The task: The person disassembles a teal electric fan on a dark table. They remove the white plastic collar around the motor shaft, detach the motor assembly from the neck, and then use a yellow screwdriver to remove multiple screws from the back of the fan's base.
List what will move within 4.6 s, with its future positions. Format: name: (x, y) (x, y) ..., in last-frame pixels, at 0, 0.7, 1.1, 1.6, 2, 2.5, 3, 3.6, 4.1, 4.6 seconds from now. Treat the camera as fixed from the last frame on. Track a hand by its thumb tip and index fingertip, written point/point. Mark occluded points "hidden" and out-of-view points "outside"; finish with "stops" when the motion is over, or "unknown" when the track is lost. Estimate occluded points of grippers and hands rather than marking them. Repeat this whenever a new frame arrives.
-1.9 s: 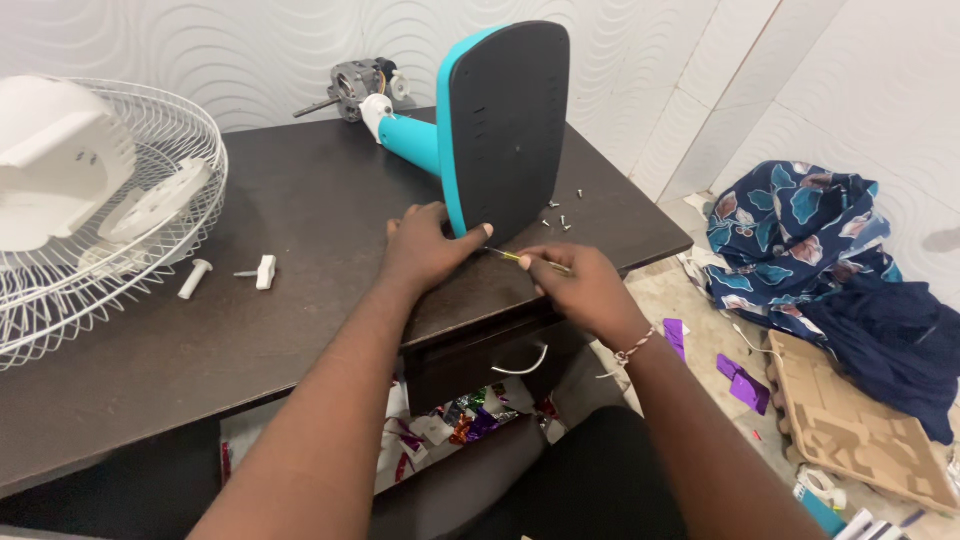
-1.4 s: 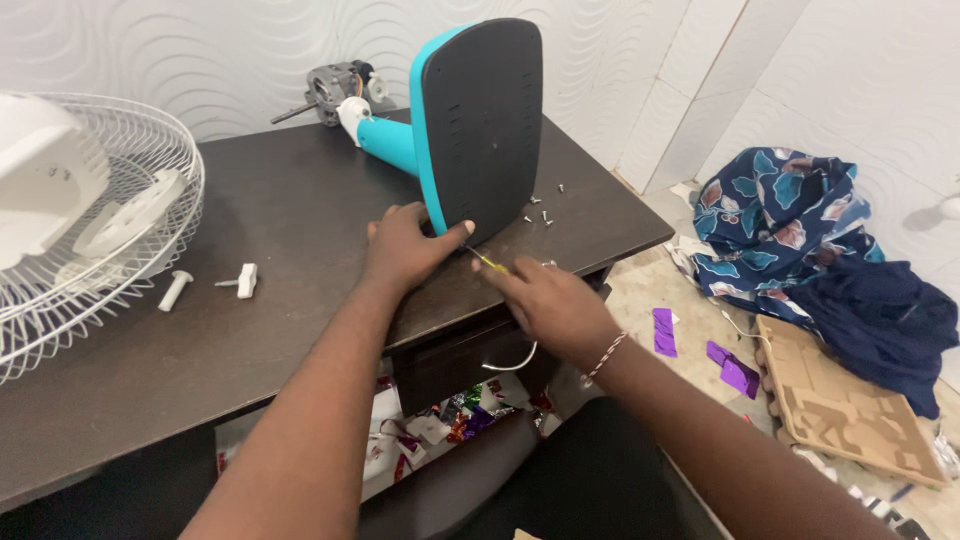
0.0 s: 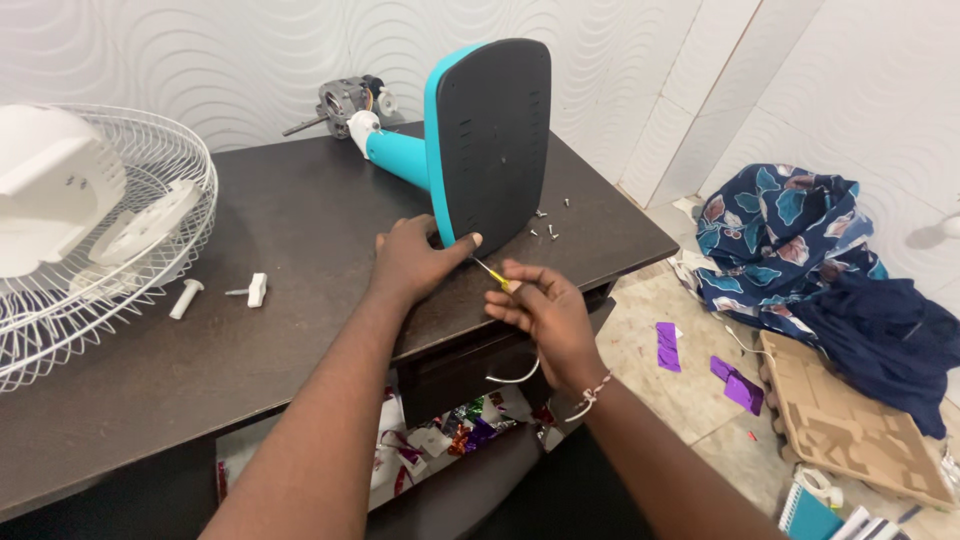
yellow screwdriver: (504, 282) (519, 285) (520, 281) (525, 277) (529, 273) (522, 293) stops
right hand: (519, 280)/(507, 272) (520, 285)/(521, 283) (518, 283)/(527, 277) (511, 280)/(522, 267) (538, 272)/(525, 262) (523, 302)/(517, 296) (528, 284)/(523, 278) (543, 282)/(531, 274) (526, 293)/(529, 280) (531, 291)/(534, 276)

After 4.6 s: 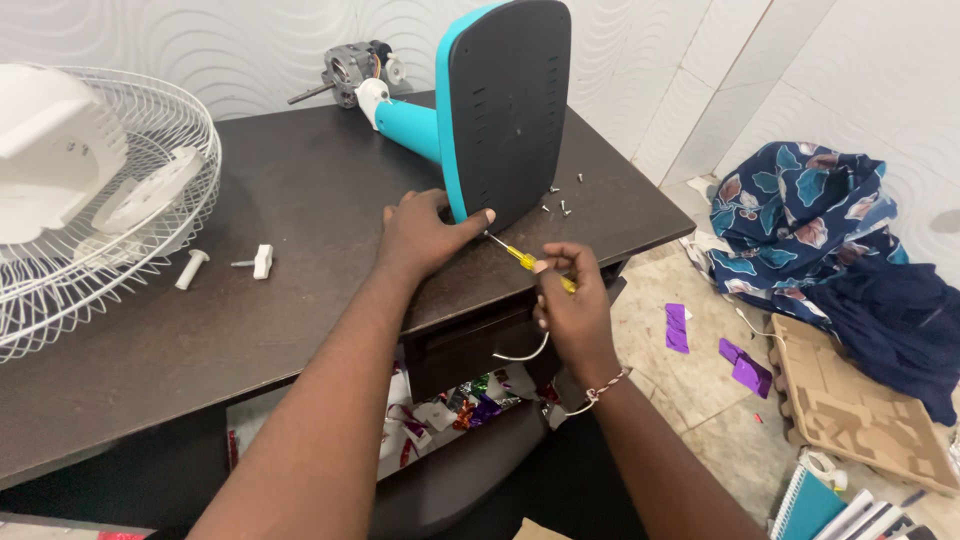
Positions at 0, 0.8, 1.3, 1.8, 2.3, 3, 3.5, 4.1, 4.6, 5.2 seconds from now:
yellow screwdriver: (533, 264) (531, 263) (539, 252) (537, 230) (509, 225) (513, 226) (513, 227) (516, 228) (524, 224) (579, 189)
left hand: (490, 221)/(461, 214) (491, 219)/(463, 210) (489, 221)/(462, 216) (494, 211)/(467, 209) (494, 202)/(467, 214) stops
right hand: (542, 267)/(544, 253) (520, 268)/(518, 260) (536, 254)/(550, 233) (512, 229)/(516, 237) (480, 229)/(490, 255) (482, 233)/(496, 254) (483, 236)/(494, 248) (479, 242)/(496, 248) (497, 239)/(495, 238) (564, 196)/(579, 180)

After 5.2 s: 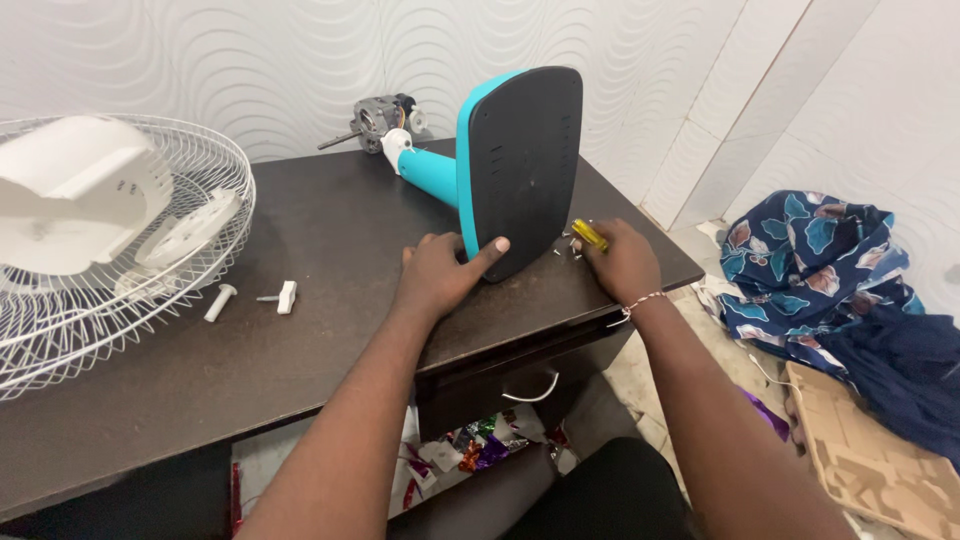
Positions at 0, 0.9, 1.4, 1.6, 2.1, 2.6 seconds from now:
teal fan base with neck and motor: (516, 171) (510, 173) (506, 177) (497, 183) (482, 187) (489, 182)
left hand: (506, 248)/(476, 259) (488, 233)/(463, 241) (474, 227)/(443, 207) (460, 231)/(413, 194) (445, 240)/(383, 194) (448, 228)/(390, 166)
right hand: (577, 242)/(591, 226) (587, 244)/(597, 237) (591, 249)/(599, 241) (592, 249)/(600, 240) (590, 254)/(598, 243) (597, 249)/(613, 220)

